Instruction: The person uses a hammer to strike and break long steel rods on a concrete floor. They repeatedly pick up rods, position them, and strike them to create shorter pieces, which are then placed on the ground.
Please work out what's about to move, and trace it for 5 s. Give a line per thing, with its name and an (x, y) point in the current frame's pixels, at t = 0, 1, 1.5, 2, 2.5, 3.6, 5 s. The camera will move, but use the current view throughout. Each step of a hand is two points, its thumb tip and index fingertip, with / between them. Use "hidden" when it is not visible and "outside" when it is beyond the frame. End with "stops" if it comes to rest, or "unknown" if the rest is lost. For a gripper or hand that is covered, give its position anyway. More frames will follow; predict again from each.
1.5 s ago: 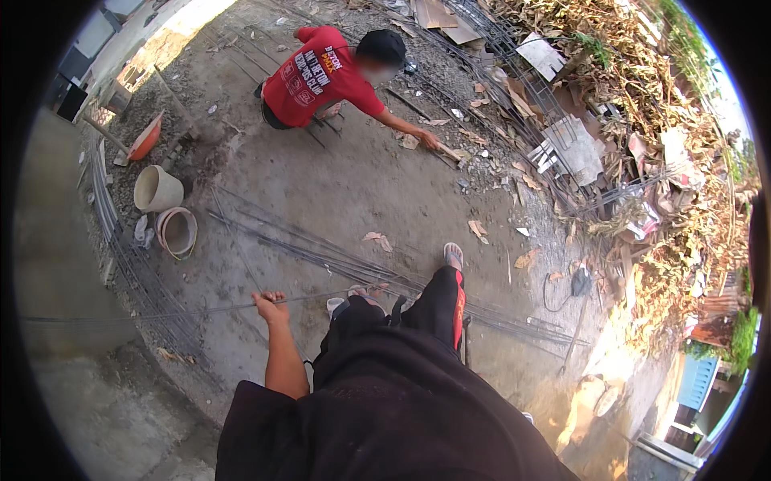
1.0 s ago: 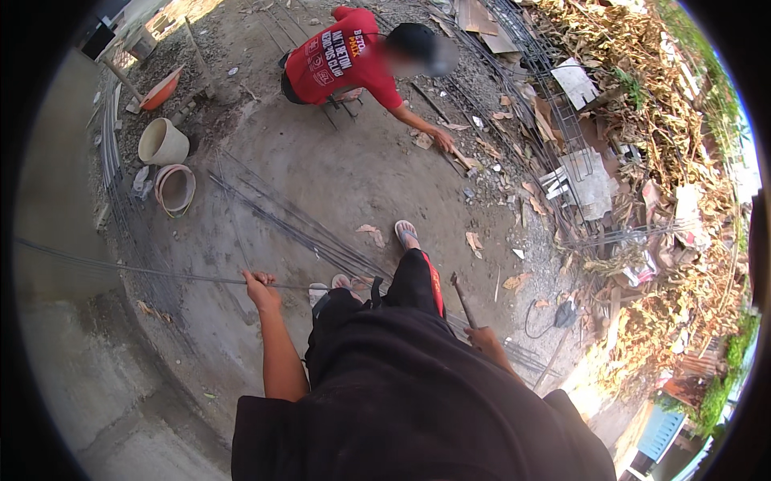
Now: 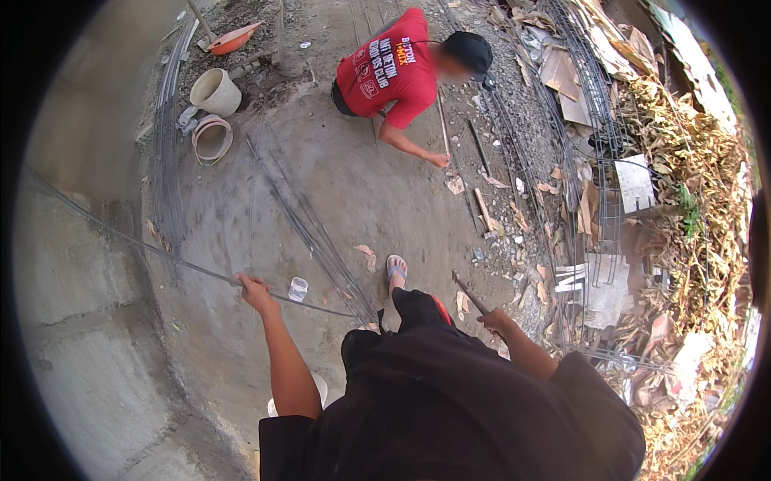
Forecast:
metal rebar bending bar: (477, 303) (404, 267) (338, 273) (340, 357) (350, 369) (367, 228) (429, 283)
long steel rod: (229, 280) (226, 387) (226, 382) (242, 419) (293, 400) (389, 296) (433, 319)
left hand: (236, 272)/(255, 282) (188, 390)/(221, 373) (188, 390)/(224, 375) (179, 429)/(208, 419) (190, 418)/(219, 408) (412, 360)/(423, 362) (440, 340)/(434, 335)
right hand: (477, 320)/(487, 325) (438, 291)/(451, 285) (358, 283)/(369, 284) (357, 369)/(371, 364) (352, 380)/(370, 382) (348, 220)/(354, 223) (413, 279)/(419, 288)

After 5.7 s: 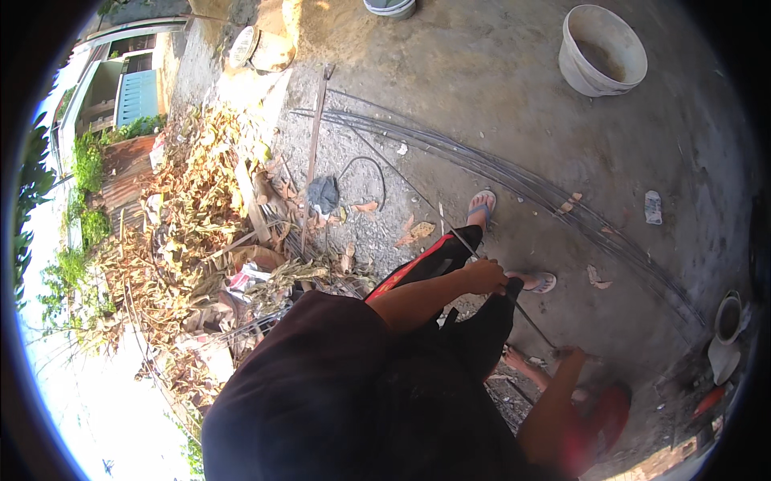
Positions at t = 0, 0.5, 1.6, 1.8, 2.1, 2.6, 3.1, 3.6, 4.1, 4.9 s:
metal rebar bending bar: (566, 354) (554, 302) (552, 315) (551, 308) (556, 302) (554, 300) (529, 310) (532, 312) (530, 293) (531, 307)
long steel rod: (512, 298) (516, 265) (532, 308) (529, 298) (530, 282) (534, 276) (529, 274) (524, 269) (519, 253) (509, 266)
left hand: (501, 296)/(499, 286) (484, 257)/(493, 235) (493, 275)/(494, 269) (488, 266)/(494, 262) (495, 255)/(496, 250) (498, 248)/(498, 242) (493, 247)/(493, 241) (493, 247)/(492, 241) (488, 232)/(487, 225) (482, 246)/(479, 239)
right hand: (573, 346)/(566, 345) (567, 301)/(565, 300) (542, 304)/(532, 304) (546, 301)/(537, 302) (552, 292)/(543, 292) (554, 292)/(547, 290) (515, 330)/(510, 333) (523, 333)/(517, 330) (521, 302)/(514, 306) (524, 323)/(517, 321)

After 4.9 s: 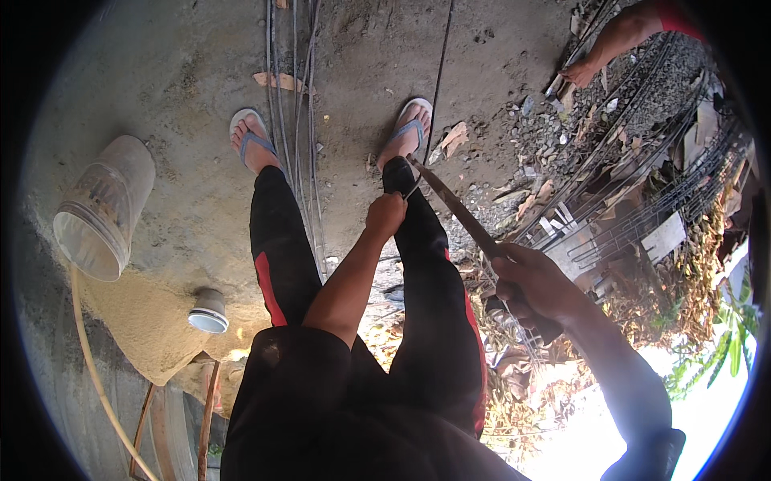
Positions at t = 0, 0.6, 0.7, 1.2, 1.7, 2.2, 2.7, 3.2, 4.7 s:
metal rebar bending bar: (470, 224) (437, 211) (425, 207) (406, 191) (394, 184) (379, 181) (386, 177) (379, 174) (426, 150)
long steel rod: (420, 176) (404, 166) (390, 166) (401, 137) (401, 137) (401, 137) (401, 137) (401, 137) (390, 123)
left hand: (406, 200)/(398, 205) (388, 189)/(381, 190) (386, 186)/(379, 193) (420, 174)/(420, 188) (405, 180)/(405, 189) (391, 180)/(389, 191) (400, 172)/(393, 186) (392, 171)/(390, 188) (379, 146)/(373, 149)
right hand: (497, 262)/(493, 271) (437, 235)/(446, 243) (425, 231)/(437, 237) (414, 213)/(414, 218) (397, 206)/(403, 203) (378, 204)/(393, 200) (385, 204)/(396, 198) (374, 204)/(389, 198) (426, 189)/(428, 174)

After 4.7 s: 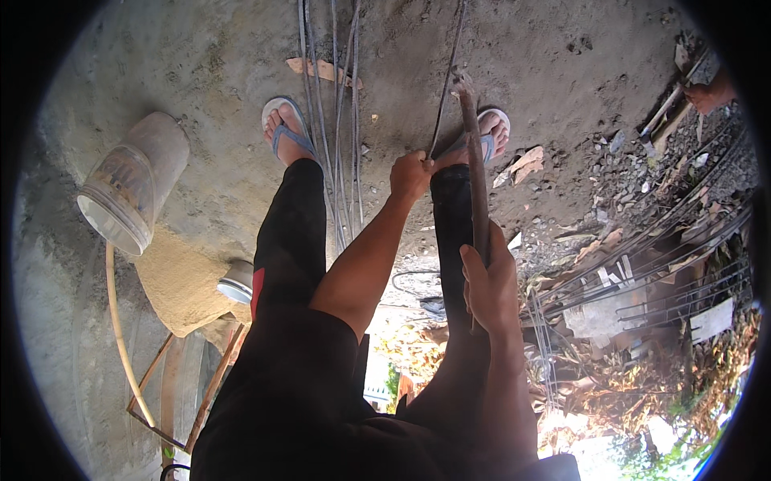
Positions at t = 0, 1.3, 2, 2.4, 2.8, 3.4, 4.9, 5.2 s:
metal rebar bending bar: (477, 192) (399, 202) (403, 182) (397, 185) (434, 173) (450, 167) (526, 231) (544, 343)
long steel rod: (431, 154) (374, 120) (381, 137) (381, 137) (381, 137) (427, 114) (363, 125) hidden
left hand: (429, 160)/(423, 162) (395, 153)/(391, 152) (416, 165)/(402, 192) (410, 165)/(404, 193) (359, 171)/(356, 184) (409, 102)/(392, 103) (231, 265)/(215, 254) (250, 411)/(285, 379)
right hand: (466, 249)/(475, 224) (393, 237)/(413, 233) (384, 232)/(413, 226) (378, 230)/(407, 223) (428, 225)/(427, 219) (437, 203)/(448, 201) (519, 252)/(512, 251) (527, 356)/(522, 355)

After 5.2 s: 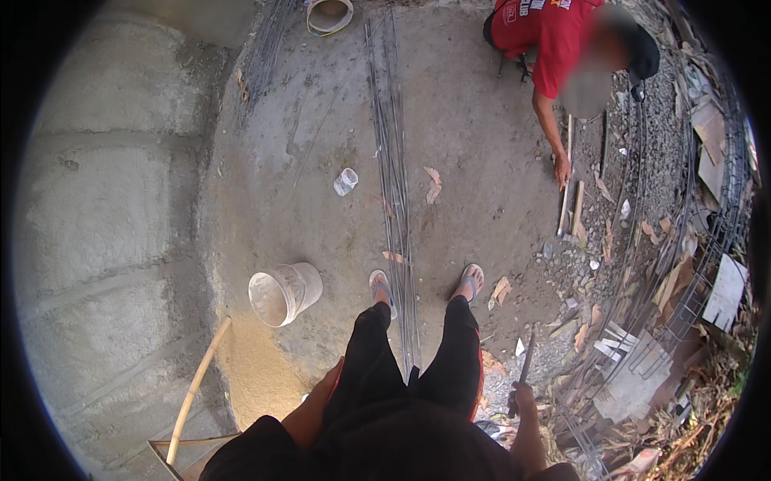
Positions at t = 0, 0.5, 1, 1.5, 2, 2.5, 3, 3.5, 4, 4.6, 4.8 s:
metal rebar bending bar: (524, 372) (513, 401) (488, 374) (440, 391) (424, 379) (427, 392) (418, 427) (413, 450) hidden hidden hidden
left hand: (344, 353)/(364, 359) (388, 300)/(385, 306) (239, 317)/(330, 342) unknown
right hand: (513, 382)/(512, 386) (508, 415)/(504, 422) (479, 390)/(471, 401) (432, 385)/(417, 395) (413, 376)/(400, 385) (411, 391)/(399, 398) (415, 422)/(406, 427) (410, 444)/(403, 442) (419, 440)/(414, 435) (475, 471)/(468, 465) (469, 474)/(460, 475)

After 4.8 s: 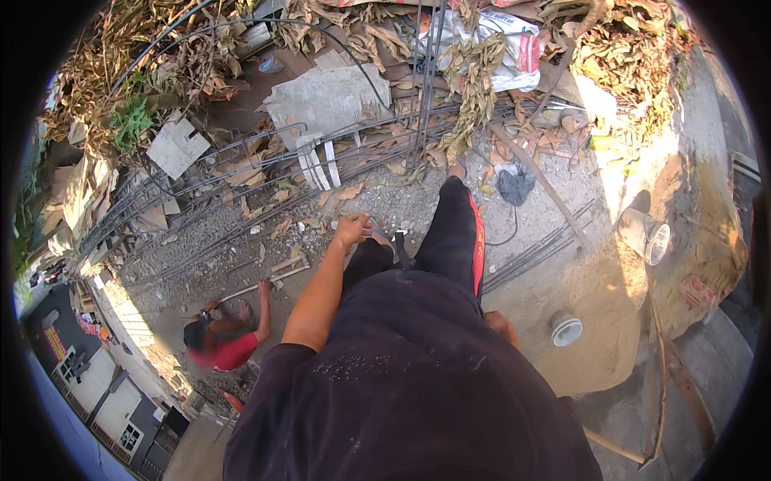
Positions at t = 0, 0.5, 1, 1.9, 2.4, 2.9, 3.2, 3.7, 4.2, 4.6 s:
metal rebar bending bar: hidden (558, 234) (541, 279) (567, 210) (530, 210) (345, 392) (340, 427) (344, 439) (352, 449) (392, 468)
long folded steel rod: hidden (433, 68) (426, 12) (353, 193) (369, 336) (359, 335) (396, 353) (368, 379) (365, 440) (400, 466)
left hand: (365, 213)/(368, 220) (425, 70)/(412, 73) (430, 10)/(418, 24) (352, 174)/(370, 203) (377, 354)/(397, 352) (402, 372)/(409, 367) (416, 368)/(421, 364) (406, 372)/(419, 369) (423, 447)/(406, 429) outside
right hand: (477, 316)/(481, 324) (554, 257)/(552, 259) (543, 298)/(543, 302) (566, 222)/(570, 229) (526, 228)/(536, 229) (422, 410)/(398, 359) (398, 429)/(387, 400) (387, 429)/(379, 413) (378, 442)/(366, 431) (411, 459)/(395, 451)

